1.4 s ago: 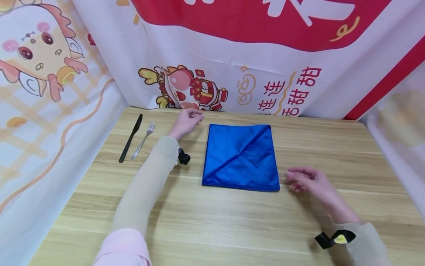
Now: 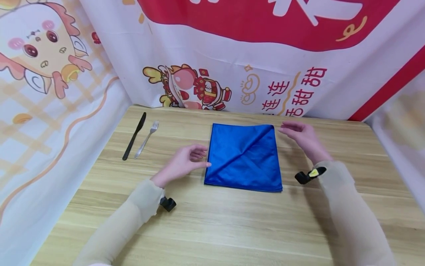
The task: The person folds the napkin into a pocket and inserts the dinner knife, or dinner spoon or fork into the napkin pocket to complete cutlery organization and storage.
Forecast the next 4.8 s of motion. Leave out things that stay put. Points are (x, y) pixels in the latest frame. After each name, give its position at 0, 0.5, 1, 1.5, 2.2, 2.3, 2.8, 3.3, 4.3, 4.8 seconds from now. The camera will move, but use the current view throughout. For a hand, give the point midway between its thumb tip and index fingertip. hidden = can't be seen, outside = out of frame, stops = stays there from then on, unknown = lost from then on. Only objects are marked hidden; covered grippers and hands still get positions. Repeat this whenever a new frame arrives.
left hand: (206, 157) (205, 173) (204, 181) (201, 183) (204, 167) (205, 159) (206, 125) (211, 127) (212, 129) (211, 125)
right hand: (278, 125) (271, 123) (268, 126) (268, 129) (269, 126) (269, 124) (254, 130) (226, 157) (205, 178) (202, 176)

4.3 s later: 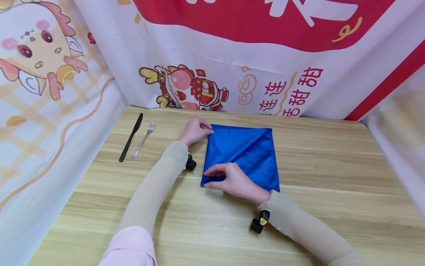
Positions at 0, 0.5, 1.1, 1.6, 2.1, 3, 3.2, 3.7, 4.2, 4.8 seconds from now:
blue cloth napkin: (240, 157) (241, 158) (240, 158) (241, 158) (241, 157) (243, 155) (243, 154) (237, 151) (186, 133) (216, 162)
left hand: (209, 130) (208, 126) (208, 127) (208, 127) (208, 126) (212, 119) (212, 117) (211, 110) (178, 79) (220, 109)
right hand: (202, 179) (199, 176) (197, 182) (197, 183) (200, 181) (212, 179) (215, 180) (218, 182) (202, 185) (237, 182)

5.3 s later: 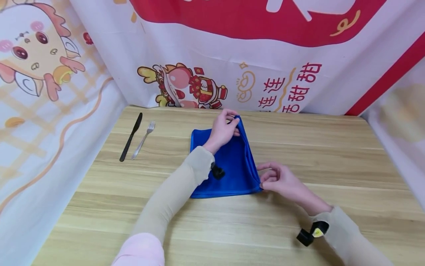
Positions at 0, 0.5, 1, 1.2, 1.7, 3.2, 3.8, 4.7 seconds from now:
blue cloth napkin: (229, 161) (232, 161) (236, 160) (238, 158) (242, 159) stops
left hand: (235, 117) (245, 124) (248, 125) (252, 123) (251, 128) (208, 191) (205, 130) (208, 130)
right hand: (256, 178) (264, 179) (265, 184) (267, 184) (274, 184) (271, 193) (270, 141) (265, 130)

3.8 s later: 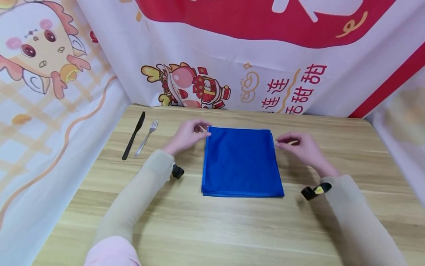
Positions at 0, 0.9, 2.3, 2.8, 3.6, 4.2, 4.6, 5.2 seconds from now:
blue cloth napkin: (241, 162) (243, 162) (242, 163) (243, 163) (244, 160) (247, 159) (246, 157) (242, 152)
left hand: (208, 130) (211, 129) (212, 128) (211, 129) (204, 136) (202, 155) (203, 169) (205, 172)
right hand: (273, 142) (268, 131) (279, 173) (278, 190) (285, 173) (288, 151) (277, 137) (267, 130)

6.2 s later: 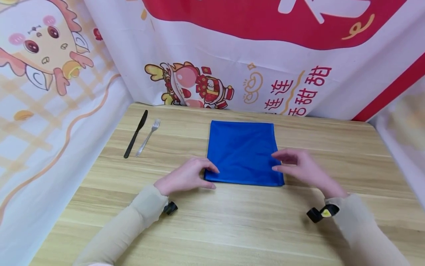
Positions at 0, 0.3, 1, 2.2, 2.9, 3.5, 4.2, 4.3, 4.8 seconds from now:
left hand: (214, 180) (212, 179) (212, 176) (212, 168) (210, 164) (208, 151) (209, 148) (209, 148) (208, 154)
right hand: (270, 160) (269, 174) (269, 178) (268, 178) (271, 172) (273, 164) (267, 158) stops

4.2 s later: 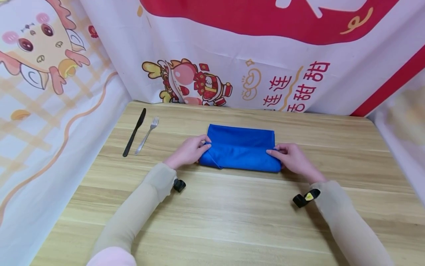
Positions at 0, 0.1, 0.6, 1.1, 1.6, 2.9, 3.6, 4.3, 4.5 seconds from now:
left hand: (208, 145) (208, 145) (207, 151) (206, 151) (206, 147) (207, 160) (210, 164) (216, 122) (214, 125)
right hand: (266, 154) (266, 154) (266, 154) (267, 154) (268, 150) (266, 159) (267, 155) (265, 130) (262, 131)

